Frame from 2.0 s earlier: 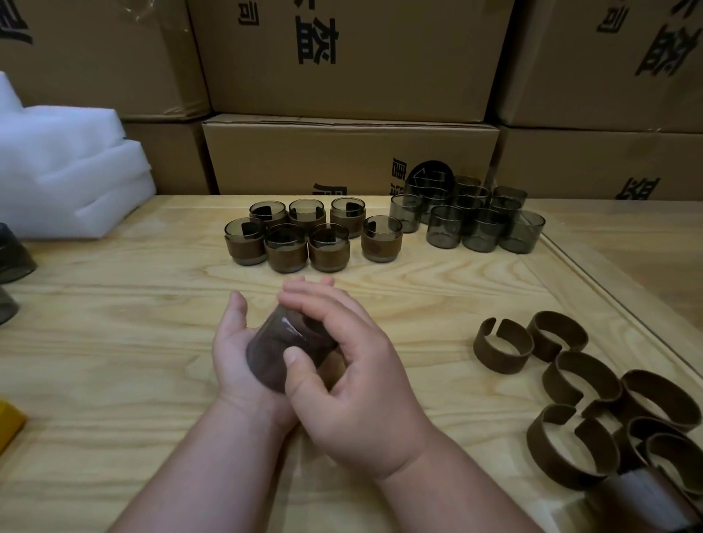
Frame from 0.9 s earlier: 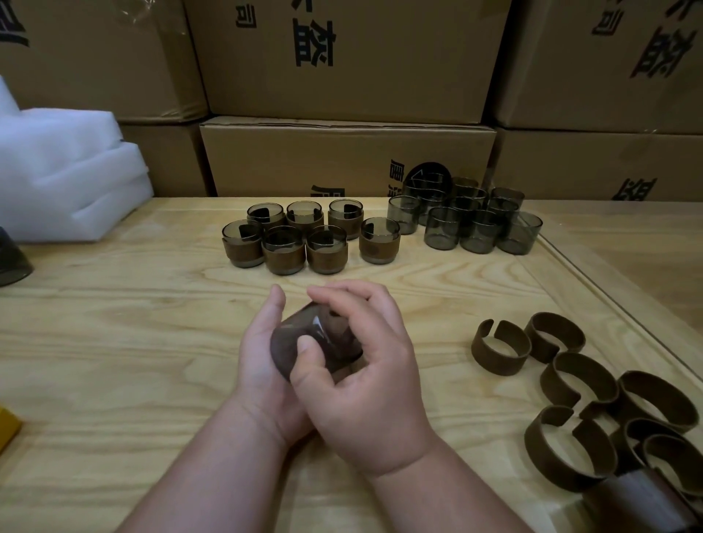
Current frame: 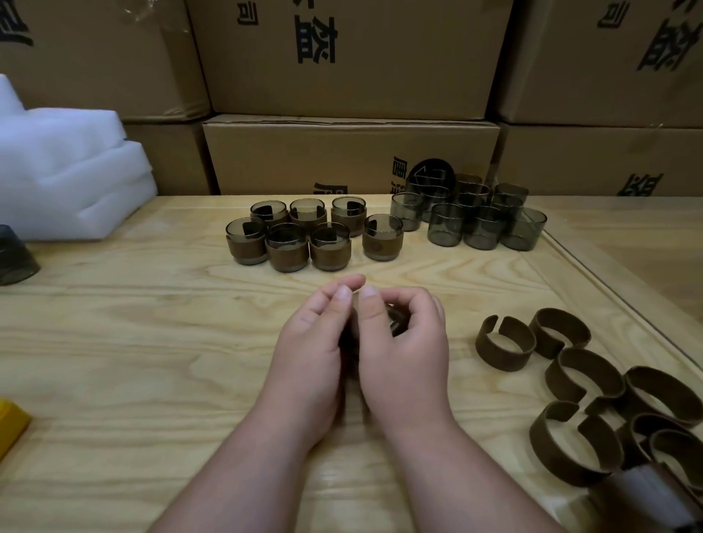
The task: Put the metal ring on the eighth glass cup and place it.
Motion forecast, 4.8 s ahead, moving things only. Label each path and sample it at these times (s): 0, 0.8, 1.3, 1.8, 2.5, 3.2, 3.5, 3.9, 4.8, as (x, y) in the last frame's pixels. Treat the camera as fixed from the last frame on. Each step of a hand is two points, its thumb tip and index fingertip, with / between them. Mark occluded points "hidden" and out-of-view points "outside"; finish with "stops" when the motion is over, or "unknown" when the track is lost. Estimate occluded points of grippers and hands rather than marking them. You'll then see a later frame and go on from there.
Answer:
smoky glass cup: (376, 320) (368, 301) (360, 308) (354, 316) (353, 314) (349, 313) (361, 320) (361, 335) (375, 326)
brown split metal ring: (505, 343) (505, 343) (505, 343) (505, 343) (503, 340) (417, 317) (404, 291) (384, 301) (361, 294)
left hand: (354, 290)/(373, 280) (339, 298)/(348, 261) (401, 328)/(350, 250) (398, 333)/(346, 254) (387, 327)/(345, 256) (376, 319)/(342, 256) (353, 302)/(352, 257) (345, 297)/(377, 285) (358, 302)/(353, 271)
right hand: (361, 287)/(373, 296) (359, 288)/(417, 259) (396, 292)/(412, 261) (388, 297)/(430, 281) (384, 308)/(406, 290) (391, 316)/(406, 300) (390, 290)/(388, 291) (357, 308)/(378, 321) (350, 310)/(369, 268)

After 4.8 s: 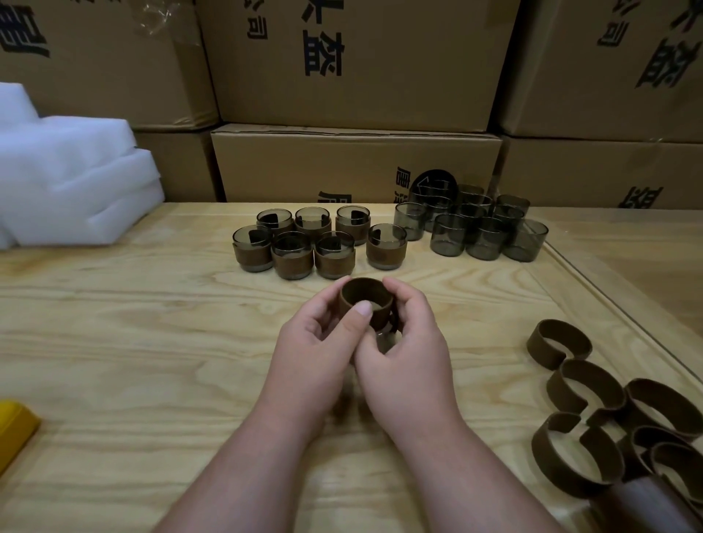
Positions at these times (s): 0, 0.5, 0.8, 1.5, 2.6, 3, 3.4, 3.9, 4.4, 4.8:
smoky glass cup: (379, 335) (375, 335) (375, 336) (377, 335) (364, 293) (367, 296) (363, 299) (372, 295) (364, 311) (362, 317)
brown split metal ring: (367, 303) (356, 296) (360, 302) (380, 313) (364, 296) (367, 298) (363, 301) (372, 297) (364, 323) (362, 329)
left hand: (363, 310)/(358, 280) (361, 310)/(345, 276) (362, 309)/(350, 286) (369, 320)/(358, 290) (354, 296)/(343, 283) (342, 294)/(355, 294) (330, 296)/(352, 301) (336, 294)/(355, 292) (325, 293)/(364, 290) (323, 303)/(371, 303)
right hand: (355, 319)/(375, 277) (361, 316)/(370, 275) (364, 320)/(371, 280) (394, 319)/(396, 307) (389, 296)/(386, 273) (386, 292)/(381, 285) (380, 298)/(377, 285) (392, 293)/(391, 289) (410, 291)/(371, 295) (398, 296)/(362, 302)

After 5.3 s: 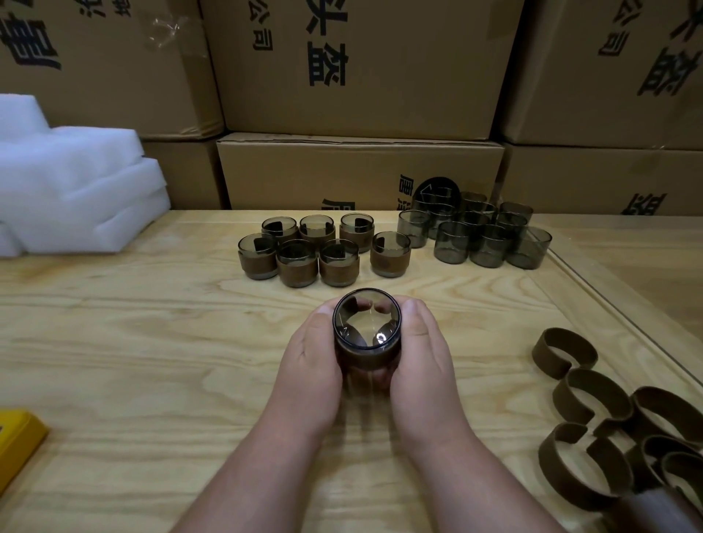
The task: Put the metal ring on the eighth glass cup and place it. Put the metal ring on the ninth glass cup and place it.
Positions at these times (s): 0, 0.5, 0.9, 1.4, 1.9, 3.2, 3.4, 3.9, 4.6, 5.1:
smoky glass cup: (368, 327) (384, 327) (332, 322) (259, 303) (268, 286) stops
brown split metal ring: (368, 340) (384, 335) (332, 329) (259, 310) (268, 292) stops
smoky glass cup: (451, 242) (451, 242) (451, 242) (451, 242) (451, 242) (451, 242) (450, 242) (447, 285) (378, 320) (381, 314)
left hand: (332, 320)/(371, 312) (417, 355)/(394, 304) (370, 325)/(319, 303) (263, 308)/(218, 281) (242, 302)/(202, 273) (345, 319)/(337, 329) (353, 322)/(338, 330) (350, 321)/(341, 341) (331, 307)/(343, 305) (373, 348)/(357, 284)
right hand: (403, 300)/(366, 309) (426, 309)/(392, 317) (434, 309)/(394, 314) (429, 308)/(389, 316) (428, 307)/(389, 320) (432, 259)/(472, 225) (434, 260)/(465, 235) (422, 300)/(451, 280) (358, 319)/(392, 305) (359, 317)/(405, 278)

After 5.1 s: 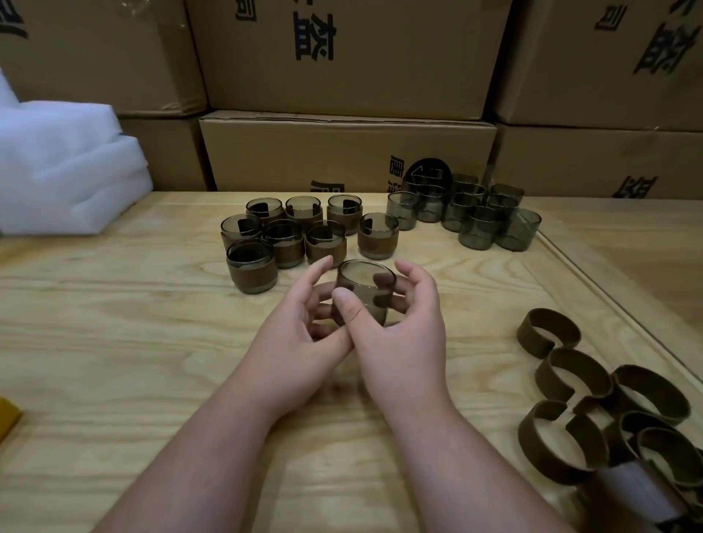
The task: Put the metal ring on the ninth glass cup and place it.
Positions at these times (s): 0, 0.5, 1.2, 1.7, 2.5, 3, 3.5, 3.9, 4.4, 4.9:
smoky glass cup: (364, 293) (335, 292) (360, 302) (361, 315) (346, 289) (366, 310) (360, 303) (346, 291) (355, 302) (336, 300)
left hand: (355, 328)/(340, 264) (354, 333)/(333, 265) (347, 338)/(361, 266) (347, 349)/(372, 273) (351, 329)/(336, 261) (350, 347)/(356, 282) (350, 339)/(350, 281) (361, 333)/(336, 266) (355, 330)/(331, 253) (355, 325)/(327, 243)
right hand: (338, 295)/(388, 256) (340, 298)/(374, 255) (320, 307)/(361, 279) (368, 270)/(371, 291) (339, 295)/(346, 274) (338, 289)/(370, 283) (334, 292)/(360, 276) (362, 288)/(353, 267) (404, 267)/(385, 262) (325, 303)/(335, 276)

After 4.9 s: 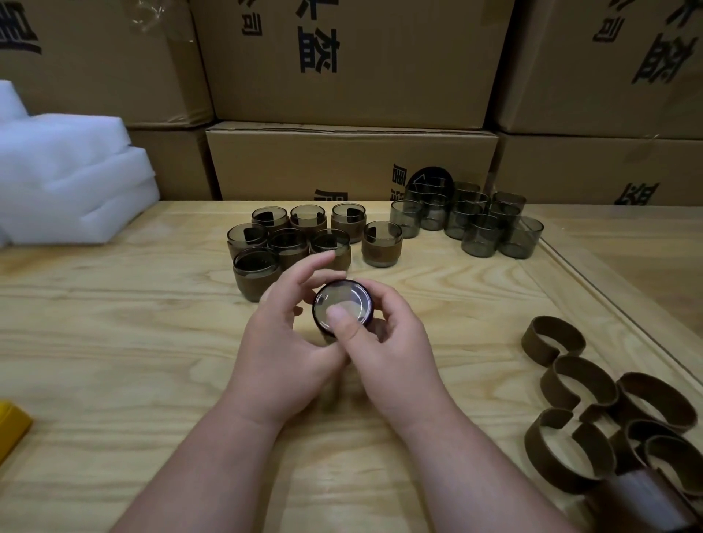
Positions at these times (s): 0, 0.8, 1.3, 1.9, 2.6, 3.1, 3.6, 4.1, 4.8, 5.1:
smoky glass cup: (343, 309) (364, 303) (353, 297) (307, 289) (330, 307) (292, 293) (329, 303) (353, 335) (316, 301) (320, 301)
left hand: (361, 333)/(334, 253) (389, 345)/(349, 282) (376, 332)/(340, 277) (335, 293)/(303, 264) (379, 338)/(358, 282) (355, 306)/(330, 287) (371, 326)/(351, 292) (373, 357)/(375, 296) (354, 330)/(340, 290) (359, 327)/(340, 291)
right hand: (333, 312)/(341, 285) (430, 280)/(382, 272) (442, 275)/(382, 260) (346, 293)/(334, 281) (364, 287)/(314, 296) (372, 285)/(342, 289) (306, 331)/(326, 285) (354, 287)/(357, 294) (336, 302)/(328, 291) (310, 325)/(327, 288)

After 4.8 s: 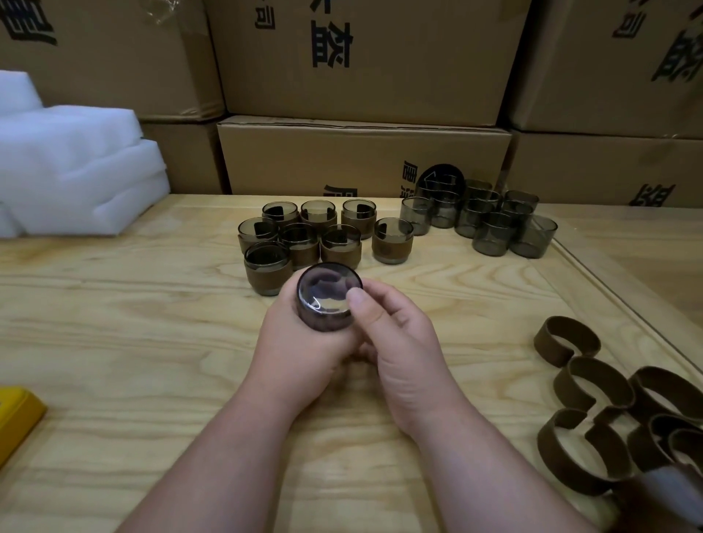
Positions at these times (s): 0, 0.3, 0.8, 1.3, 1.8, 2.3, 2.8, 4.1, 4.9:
smoky glass cup: (328, 296) (332, 296) (326, 294) (347, 302) (337, 303) (362, 325) (365, 314) (379, 304) (381, 328)
brown split metal ring: (567, 342) (567, 342) (567, 342) (567, 342) (567, 342) (567, 342) (567, 342) (567, 342) (550, 318)
left hand: (366, 325)/(353, 286) (371, 323)/(353, 287) (360, 323)/(348, 283) (377, 322)/(368, 288) (380, 332)/(361, 286) (387, 350)/(381, 293) (372, 337)/(378, 301) (399, 336)/(378, 268) (411, 368)/(385, 277)
right hand: (349, 297)/(340, 286) (324, 320)/(339, 283) (353, 301)/(332, 281) (318, 326)/(343, 287) (362, 289)/(340, 294) (360, 285)/(371, 286) (310, 333)/(354, 276) (427, 280)/(413, 275) (467, 299)/(512, 282)

